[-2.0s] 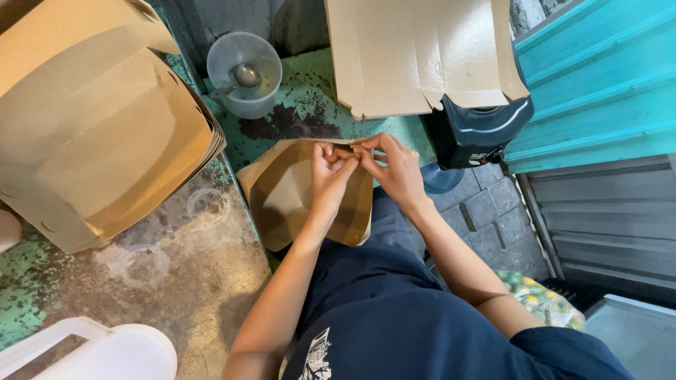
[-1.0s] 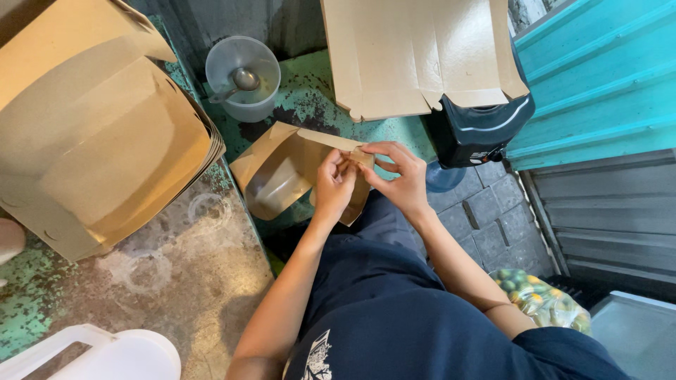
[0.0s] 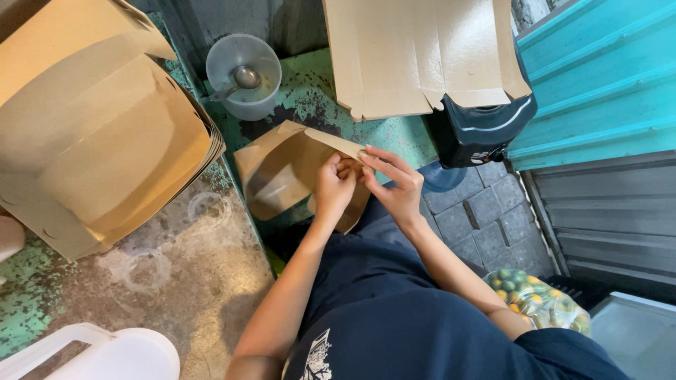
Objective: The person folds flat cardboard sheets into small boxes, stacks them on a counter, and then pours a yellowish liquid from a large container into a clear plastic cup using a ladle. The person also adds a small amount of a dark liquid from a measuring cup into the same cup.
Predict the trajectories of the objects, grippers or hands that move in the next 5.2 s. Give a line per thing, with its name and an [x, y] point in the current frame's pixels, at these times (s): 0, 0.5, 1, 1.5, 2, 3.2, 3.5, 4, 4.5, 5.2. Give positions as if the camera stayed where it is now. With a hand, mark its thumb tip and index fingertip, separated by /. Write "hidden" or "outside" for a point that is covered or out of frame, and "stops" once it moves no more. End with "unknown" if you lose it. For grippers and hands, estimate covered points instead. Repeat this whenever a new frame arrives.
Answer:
folded brown cardboard box: [296, 172] [312, 154] [351, 146] [381, 172] [370, 168] [373, 144] [372, 154] [380, 119] [184, 108] [127, 64]
left hand: [356, 166]/[358, 158] [350, 154]/[356, 152] [335, 148]/[348, 146] [338, 149]/[341, 142] [311, 144]/[305, 131] [326, 152]/[323, 141] [340, 151]/[327, 137] [325, 128]/[302, 94] [54, 175]/[100, 181] [35, 201]/[72, 153]
right hand: [369, 171]/[365, 155] [362, 170]/[375, 134] [420, 147]/[412, 126] [436, 122]/[425, 97] [424, 140]/[415, 131] [414, 146]/[411, 138] [413, 148]/[414, 138] [421, 128]/[412, 126] [249, 71]/[244, 66] [196, 17]/[213, 32]

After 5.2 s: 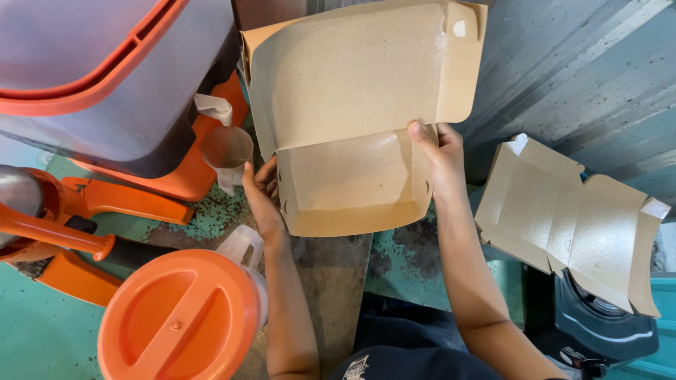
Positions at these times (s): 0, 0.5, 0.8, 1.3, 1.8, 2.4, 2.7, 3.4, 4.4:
folded brown cardboard box: [354, 127] [368, 120] [366, 126] [368, 140] [351, 152] [320, 164] [315, 151] [329, 153] [332, 156]
left hand: [246, 168]/[279, 155] [253, 164]/[280, 155] [258, 162]/[278, 185] [287, 163]/[285, 172] [275, 164]/[274, 161] [270, 162]/[268, 160] [261, 154]/[265, 153] [275, 151]/[272, 150] [351, 159]/[332, 139]
right hand: [414, 123]/[413, 134] [426, 112]/[424, 121] [420, 121]/[420, 128] [410, 130]/[411, 135] [412, 128]/[409, 122] [402, 161]/[400, 145] [383, 163]/[383, 171] [388, 160]/[391, 162] [391, 158]/[404, 152]

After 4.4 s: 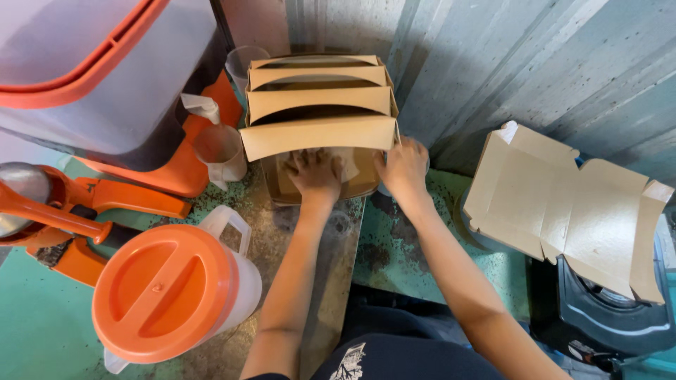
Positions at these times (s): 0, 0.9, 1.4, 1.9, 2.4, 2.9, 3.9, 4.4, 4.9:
stack of nested cardboard boxes: [320, 111] [320, 111] [320, 127] [386, 179] [392, 198] [346, 269] outside outside outside
left hand: [339, 155]/[321, 138] [320, 171]/[321, 154] [269, 176]/[261, 162] [310, 208]/[295, 181] [310, 241]/[289, 208] [276, 334]/[267, 318] outside outside outside
right hand: [375, 151]/[387, 144] [342, 172]/[345, 168] [369, 171]/[369, 153] [406, 221]/[409, 196] [416, 232]/[412, 209] [413, 252]/[392, 244] [318, 379]/outside [290, 281]/[258, 262] [283, 290]/[268, 307]

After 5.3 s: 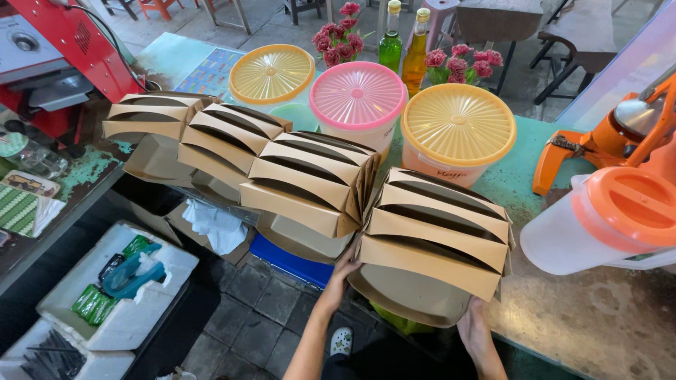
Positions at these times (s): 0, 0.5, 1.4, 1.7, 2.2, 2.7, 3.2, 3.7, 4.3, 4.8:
stack of nested cardboard boxes: [431, 245] [423, 241] [414, 241] [414, 241] [414, 241] hidden hidden hidden hidden hidden
left hand: [354, 263]/[359, 242] [333, 264]/[344, 260] [466, 323]/[486, 336] [524, 330]/[539, 319] outside outside outside outside outside outside
right hand: [480, 302]/[468, 275] [447, 300]/[446, 290] [474, 311]/[510, 291] [526, 346]/[543, 322] outside outside outside outside outside unknown

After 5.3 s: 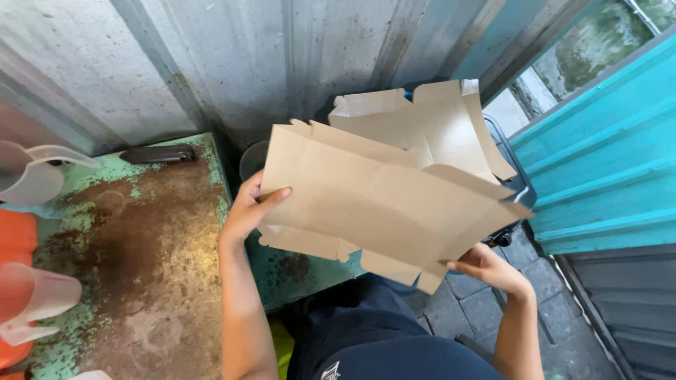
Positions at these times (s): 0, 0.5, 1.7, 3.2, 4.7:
die-cut brown cardboard sheet: [386, 206] [339, 232] [337, 248] [337, 242] [327, 241]
left hand: [289, 190]/[288, 171] [274, 200]/[276, 187] [312, 217]/[301, 198] [309, 210]/[316, 211] [296, 206]/[294, 210]
right hand: [454, 266]/[448, 244] [374, 246]/[373, 189] [331, 232]/[319, 213] [321, 195]/[326, 193] [339, 239]/[333, 234]

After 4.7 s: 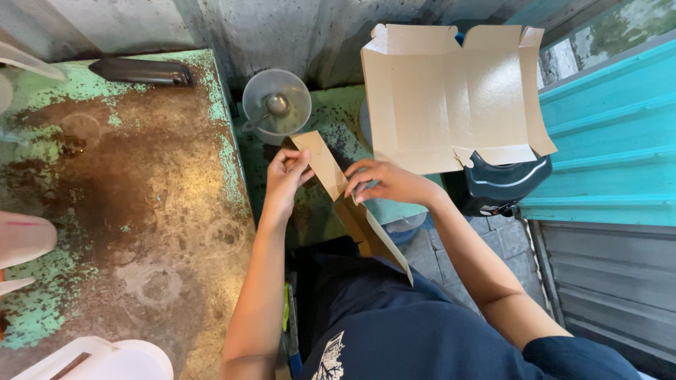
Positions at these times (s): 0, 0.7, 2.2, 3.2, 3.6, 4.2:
die-cut brown cardboard sheet: [346, 206] [342, 200] [332, 205] [321, 223] [323, 216] [323, 202]
left hand: [306, 155]/[303, 159] [333, 183]/[333, 171] [329, 179]/[345, 167] [327, 195]/[331, 198] [316, 204]/[315, 206] [342, 193]/[342, 182]
right hand: [357, 203]/[350, 196] [358, 182]/[355, 175] [361, 193]/[349, 153] [356, 193]/[351, 174] [346, 186]/[346, 180] [353, 172]/[343, 163]

